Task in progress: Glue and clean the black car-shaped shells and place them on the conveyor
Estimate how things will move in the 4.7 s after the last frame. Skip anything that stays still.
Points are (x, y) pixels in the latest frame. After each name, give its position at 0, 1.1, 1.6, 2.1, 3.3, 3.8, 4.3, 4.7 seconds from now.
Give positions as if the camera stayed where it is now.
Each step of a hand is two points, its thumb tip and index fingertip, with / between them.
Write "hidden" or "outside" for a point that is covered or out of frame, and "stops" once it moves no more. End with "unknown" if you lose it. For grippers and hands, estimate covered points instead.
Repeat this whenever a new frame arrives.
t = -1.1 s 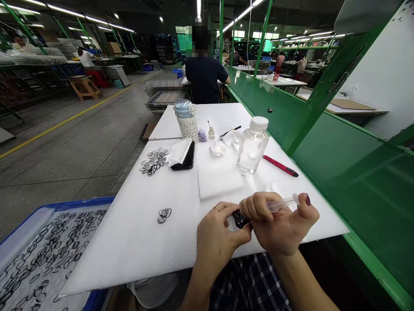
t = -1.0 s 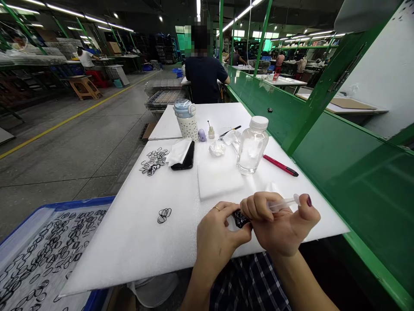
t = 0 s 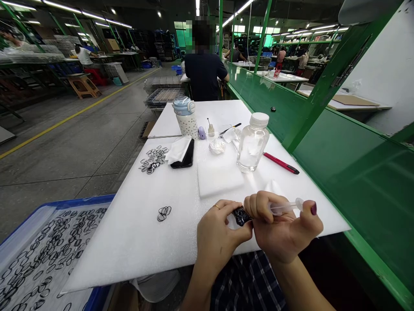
clear glue syringe: (276, 207) (224, 166) stops
white wiping cloth: (274, 186) (274, 186) (274, 186) (274, 186) (290, 216) (274, 167) (261, 124) (292, 154)
clear bottle with white cap: (253, 143) (253, 143) (253, 143) (253, 143) (253, 143) (253, 143) (252, 146) (291, 135)
small black oval trim ring: hidden hidden hidden hidden hidden (159, 218) (168, 218) (176, 218)
left hand: (247, 225)/(247, 208) (249, 229)/(244, 208) (251, 234)/(245, 208) (250, 235)/(244, 208) (246, 221)/(234, 202) (165, 210)/(171, 206) (176, 215)/(184, 212) (186, 220)/(195, 222)
right hand: (309, 193)/(275, 224) (241, 142)/(229, 160) (266, 210)/(257, 212) unknown

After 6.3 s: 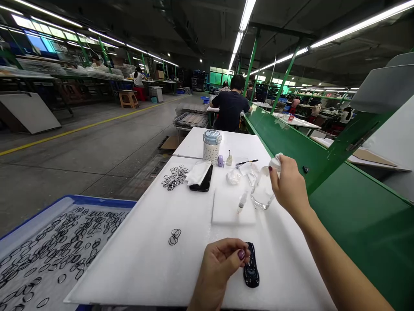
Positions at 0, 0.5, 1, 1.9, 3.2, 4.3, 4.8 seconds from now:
white wiping cloth: (276, 162) (312, 228) (266, 263) (257, 244) (266, 254) (271, 267) (276, 266)
small black oval trim ring: (245, 251) (237, 245) (235, 247) (230, 247) (254, 265) hidden hidden
left hand: (247, 250)/(248, 248) (237, 245)/(239, 241) (235, 247)/(238, 242) (235, 248)/(233, 242) (255, 271)/(260, 264) (247, 266)/(253, 252) (250, 285)/(266, 257)
right hand: (271, 169)/(276, 159) (322, 197)/(319, 213) (254, 258)/(258, 258) (263, 256)/(253, 247) (271, 262)/(263, 254) (262, 266)/(258, 263) (272, 265)/(267, 260)

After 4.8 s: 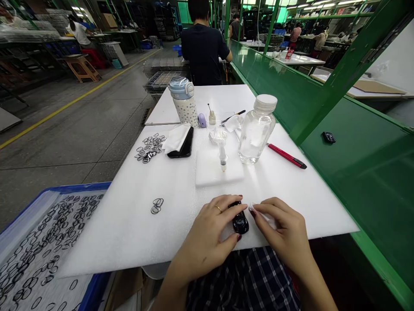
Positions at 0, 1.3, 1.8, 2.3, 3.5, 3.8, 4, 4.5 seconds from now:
black car-shaped shell: (239, 219) (239, 217) (238, 218) (277, 208) outside hidden hidden hidden
black car-shaped shell: (329, 137) (329, 137) (329, 137) (329, 137) (280, 204) (221, 218) (223, 223) (230, 214)
clear glue syringe: (223, 155) (223, 155) (223, 155) (223, 155) (223, 155) (223, 155) (221, 161) (244, 162)
white wiping cloth: (260, 214) (274, 198) (327, 244) stops
left hand: (236, 234)/(251, 208) (233, 217)/(240, 206) (232, 216)/(240, 205) (237, 221)/(236, 202) (233, 222)/(233, 194) (227, 220)/(222, 193) (232, 238)/(232, 199) (241, 213)/(237, 199)
right hand: (257, 214)/(251, 210) (275, 210)/(268, 199) (247, 224)/(244, 216) (284, 217)/(287, 191) (280, 203)/(268, 186) (224, 179)/(227, 172) (219, 166)/(222, 174) (232, 168)/(222, 164)

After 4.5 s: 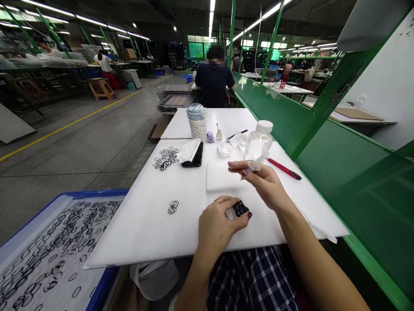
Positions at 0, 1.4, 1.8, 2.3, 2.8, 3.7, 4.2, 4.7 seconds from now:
clear glue syringe: (251, 167) (270, 193) (271, 194) (272, 195) (278, 156) (232, 162) stops
white wiping cloth: (313, 220) (313, 220) (313, 220) (313, 220) (313, 220) (290, 198) (311, 203) hidden
small black oval trim ring: hidden hidden hidden hidden hidden hidden (171, 212) (164, 219)
left hand: (248, 214)/(243, 203) (247, 213)/(244, 204) (247, 213)/(245, 205) (247, 213)/(245, 203) (249, 217)/(243, 203) (230, 228)/(227, 207) (171, 212)/(173, 209) (169, 217)/(167, 222)
right hand: (242, 172)/(233, 169) (291, 178)/(269, 209) (291, 179)/(269, 210) (293, 178)/(270, 209) (292, 145)/(258, 172) (294, 180)/(292, 184) (323, 186)/(323, 187) unknown

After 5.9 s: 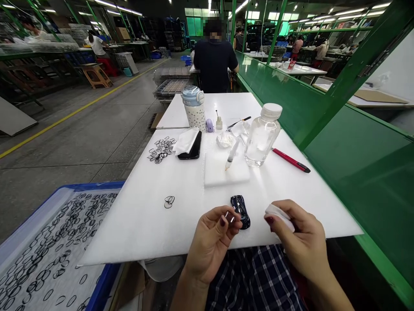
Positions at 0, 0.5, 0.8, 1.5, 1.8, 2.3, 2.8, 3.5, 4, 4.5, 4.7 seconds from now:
white wiping cloth: (279, 216) (240, 227) (251, 211) (297, 195) (306, 202) (274, 215) (266, 213) (276, 218) (278, 221) (279, 222) (282, 224)
small black oval trim ring: (230, 218) (231, 224) (230, 222) (234, 224) (233, 221) (243, 214) hidden hidden hidden hidden hidden
left hand: (231, 217)/(233, 211) (234, 224)/(232, 217) (232, 222)/(233, 216) (234, 225)/(234, 219) (235, 226)/(237, 220) (241, 220)/(244, 209) (237, 216)/(241, 203) (246, 228)/(248, 202) (238, 219)/(246, 202) (233, 216)/(248, 205) (232, 216)/(247, 205)
right hand: (268, 216)/(268, 219) (251, 231)/(240, 222) (261, 218)/(253, 211) (318, 180)/(311, 187) (335, 185)/(332, 197) (256, 212)/(262, 218) (250, 212)/(254, 216) (264, 214)/(261, 211) (255, 224)/(247, 216) (268, 231)/(258, 225) (273, 222)/(265, 215)

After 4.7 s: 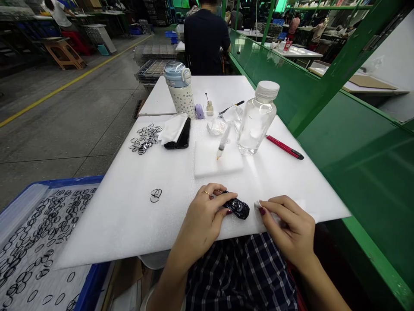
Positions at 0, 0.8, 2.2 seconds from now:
white wiping cloth: (274, 213) (294, 208) (256, 174)
left hand: (224, 207)/(239, 195) (234, 211)/(239, 197) (231, 205)/(240, 197)
right hand: (265, 211)/(258, 205) (256, 213)/(251, 208) (257, 205)/(255, 194)

